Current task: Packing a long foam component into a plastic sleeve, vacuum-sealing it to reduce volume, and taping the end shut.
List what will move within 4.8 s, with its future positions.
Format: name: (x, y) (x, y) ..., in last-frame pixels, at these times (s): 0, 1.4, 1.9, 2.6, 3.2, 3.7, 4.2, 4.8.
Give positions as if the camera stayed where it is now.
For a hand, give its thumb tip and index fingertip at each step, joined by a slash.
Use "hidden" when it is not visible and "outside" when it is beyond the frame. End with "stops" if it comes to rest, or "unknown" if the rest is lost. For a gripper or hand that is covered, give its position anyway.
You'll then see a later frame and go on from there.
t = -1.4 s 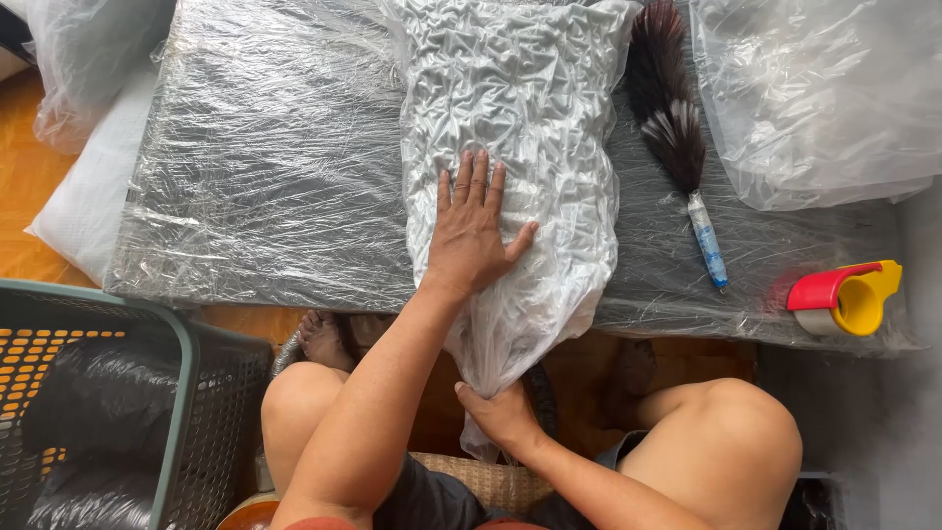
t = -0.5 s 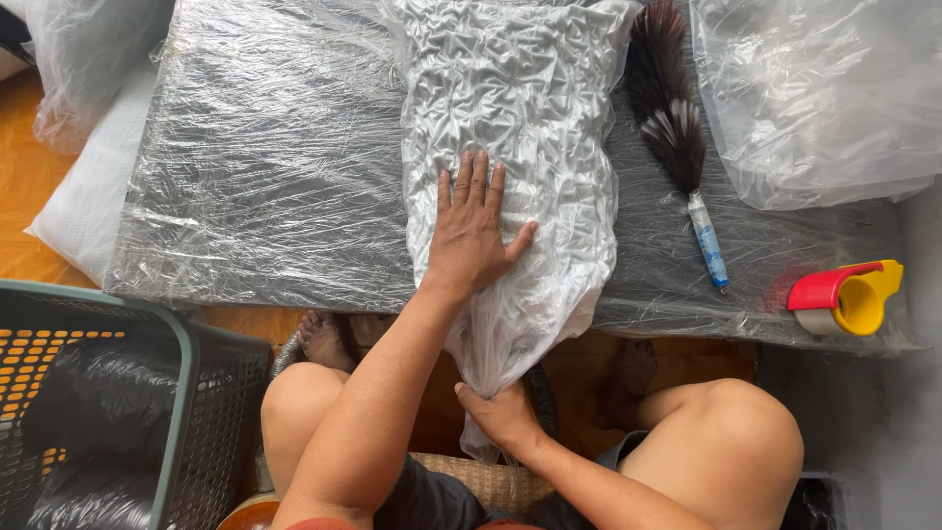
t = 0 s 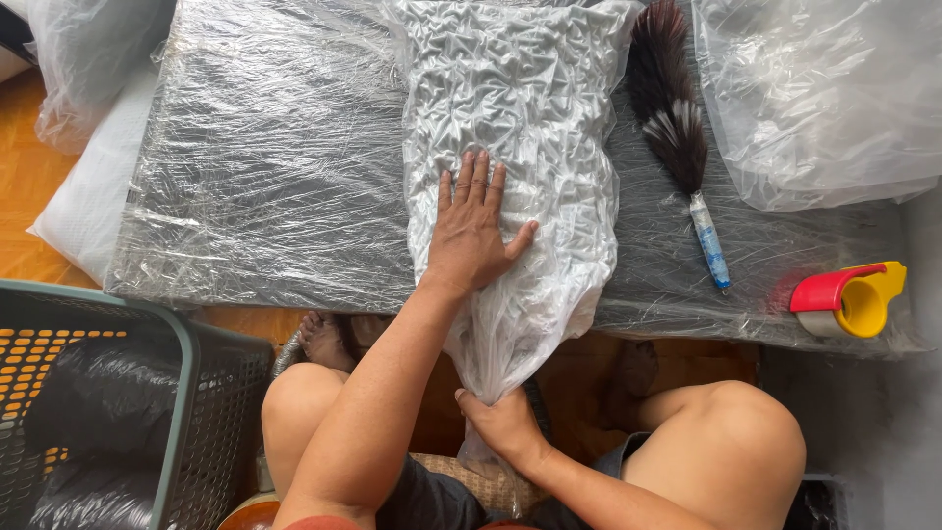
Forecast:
vacuum hose with grey nozzle: (537, 405) (541, 405) (548, 402) (558, 394) (558, 395) (558, 395) stops

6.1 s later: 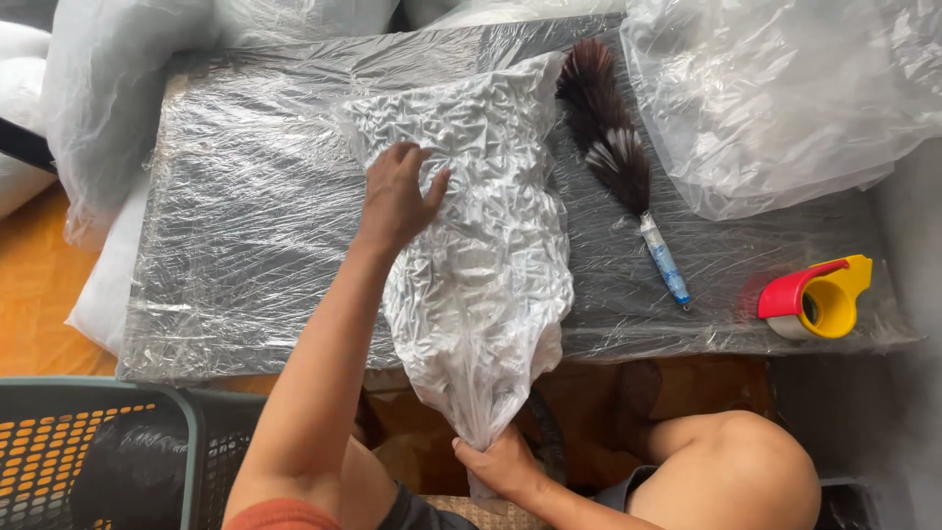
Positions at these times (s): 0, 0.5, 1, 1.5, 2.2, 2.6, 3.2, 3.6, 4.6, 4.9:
white foam in clear plastic sleeve: (474, 236) (475, 224) (463, 204) (473, 234) (482, 264) (478, 253) (480, 250) (488, 263) stops
left hand: (449, 176)/(434, 154) (455, 76)/(431, 75) (449, 18)/(403, 30) (497, 98)/(452, 74) (495, 232)/(447, 169) (455, 176)/(449, 150) (495, 124)/(477, 138) (571, 166)/(502, 168) (556, 229)/(503, 160) (559, 218)/(502, 159)
right hand: (456, 440)/(467, 410) (453, 444)/(463, 415) (457, 449)/(461, 419) (455, 448)/(464, 437) (457, 449)/(470, 434) (456, 449)/(470, 413) (457, 439)/(463, 417) (455, 439)/(464, 418) (459, 445)/(466, 413) (461, 441)/(470, 411)

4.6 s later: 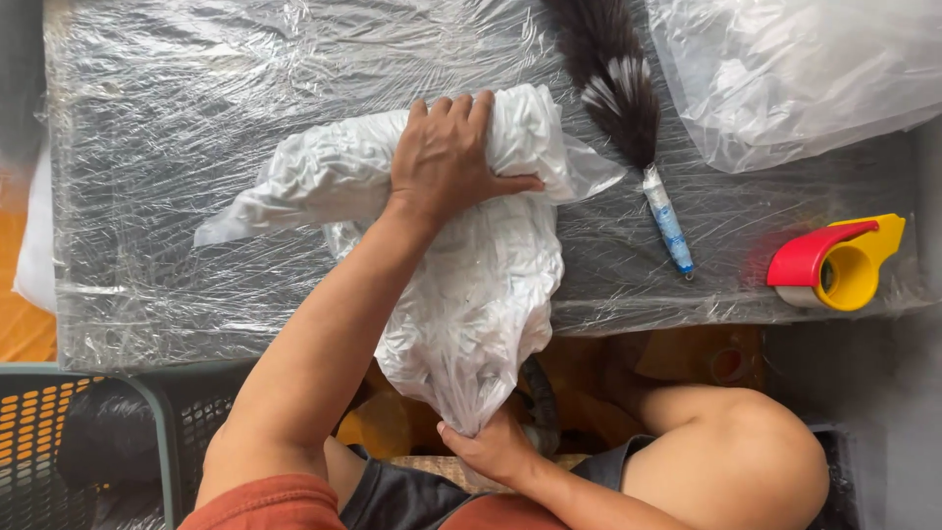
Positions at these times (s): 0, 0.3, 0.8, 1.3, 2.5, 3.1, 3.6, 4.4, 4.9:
white foam in clear plastic sleeve: (456, 228) (462, 225) (450, 223) (445, 218) (454, 254) (452, 296) (449, 277) (473, 258) (470, 229)
vacuum hose with grey nozzle: (540, 405) (543, 403) (548, 402) (542, 398) (542, 421) (535, 414) (509, 466) (507, 446) (510, 443)
left hand: (546, 190)/(481, 102) (550, 177)/(480, 100) (449, 110)/(410, 90) (420, 121)/(396, 116) (493, 261)/(446, 181) (482, 327)/(444, 271) (478, 291)/(427, 196) (505, 299)/(459, 187) (496, 245)/(446, 131)
right hand: (441, 423)/(449, 387) (444, 419)/(453, 383) (444, 417)/(451, 385) (443, 412)/(454, 379) (442, 427)/(458, 412) (451, 424)/(465, 424) (456, 425)/(467, 432) (455, 383)/(466, 385) (465, 387)/(474, 400)

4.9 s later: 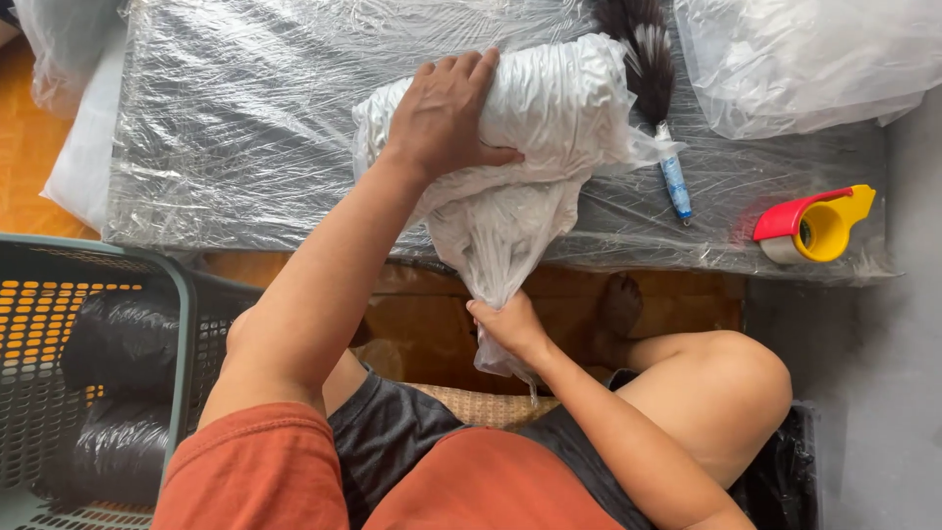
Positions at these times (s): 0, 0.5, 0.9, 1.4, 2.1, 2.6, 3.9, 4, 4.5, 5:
white foam in clear plastic sleeve: (500, 147) (498, 140) (503, 127) (501, 117) (500, 116) (500, 144) (501, 170) (500, 160) (503, 146) (502, 127)
left hand: (522, 162)/(495, 47) (534, 170)/(519, 45) (524, 151)/(508, 33) (506, 109)/(493, 0) (515, 130)/(489, 19) (532, 179)/(505, 97) (527, 229)/(518, 183) (531, 200)/(510, 149) (529, 139)/(488, 65) (522, 95)/(480, 30)

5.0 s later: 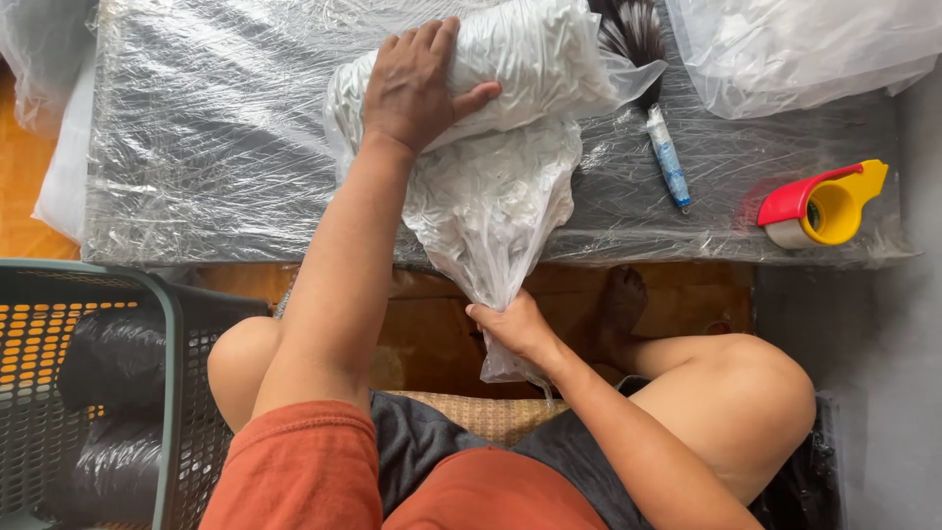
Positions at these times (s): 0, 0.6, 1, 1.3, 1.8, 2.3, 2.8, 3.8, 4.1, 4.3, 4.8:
white foam in clear plastic sleeve: (483, 121) (485, 121) (483, 111) (480, 112) (481, 111) (482, 101) (485, 110) (461, 110) (453, 116) (455, 124) (460, 124)
vacuum hose with grey nozzle: (515, 365) (515, 366) (512, 367) (506, 368) (503, 365) (504, 366) (507, 372) (471, 382) (464, 390) (455, 406) (448, 393)
left hand: (501, 85)/(452, 20) (546, 111)/(489, 0) (537, 83)/outside (532, 64)/(471, 2) (528, 50)/(467, 12) (529, 49)/outside (458, 43)/outside (378, 180)/(406, 195) (394, 305)/(469, 302) (379, 331)/(466, 335) (420, 346)/(425, 340)
right hand: (472, 308)/(478, 308) (468, 306)/(476, 308) (470, 310)/(480, 322) (468, 312)/(481, 329) (468, 312)/(481, 329) (468, 313)/(480, 329) (459, 306)/(469, 314) (425, 277)/(438, 290) (413, 264)/(418, 293) (412, 262)/(409, 291) (416, 231)/(405, 252)

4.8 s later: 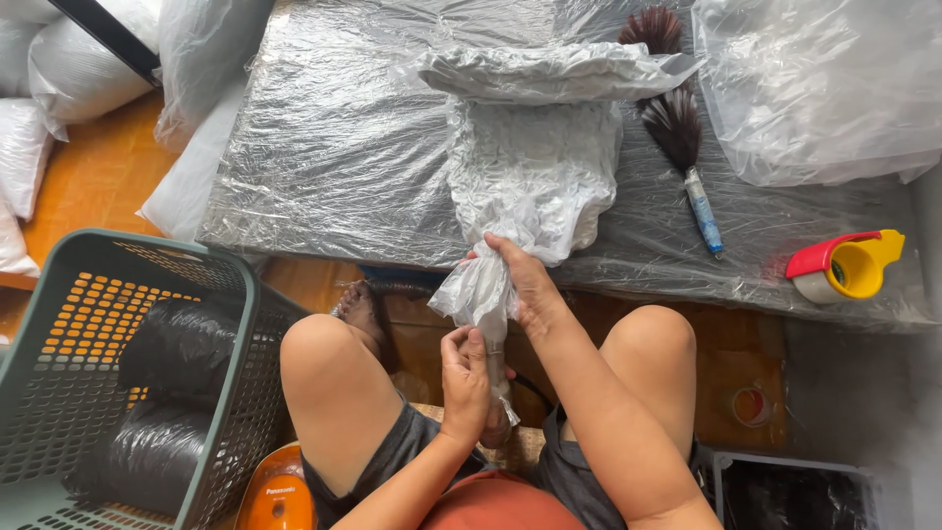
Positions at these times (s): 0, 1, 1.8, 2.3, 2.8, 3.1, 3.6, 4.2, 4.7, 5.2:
white foam in clear plastic sleeve: (534, 152) (533, 143) (530, 142) (534, 142) (533, 142) (535, 144) (534, 145) (534, 157) (514, 201) (512, 207)
vacuum hose with grey nozzle: (495, 380) (482, 358) (471, 378) (424, 402) (429, 381) (475, 357) (465, 289) stops
left hand: (474, 334)/(475, 335) (473, 363)/(477, 352) (462, 400)/(466, 384) (397, 407)/(431, 388) (431, 373)/(439, 377) (476, 345)/(482, 361) (552, 279)/(542, 295) (543, 316)/(548, 308) (267, 506)/(244, 529) outside
right hand: (485, 234)/(472, 252) (480, 211)/(469, 223) (477, 215)/(469, 225) (484, 198)/(483, 239) (481, 247)/(488, 247) (508, 257)/(510, 270) (503, 274)/(516, 284) (508, 264)/(536, 275) (519, 260)/(547, 255) (527, 260)/(555, 274)

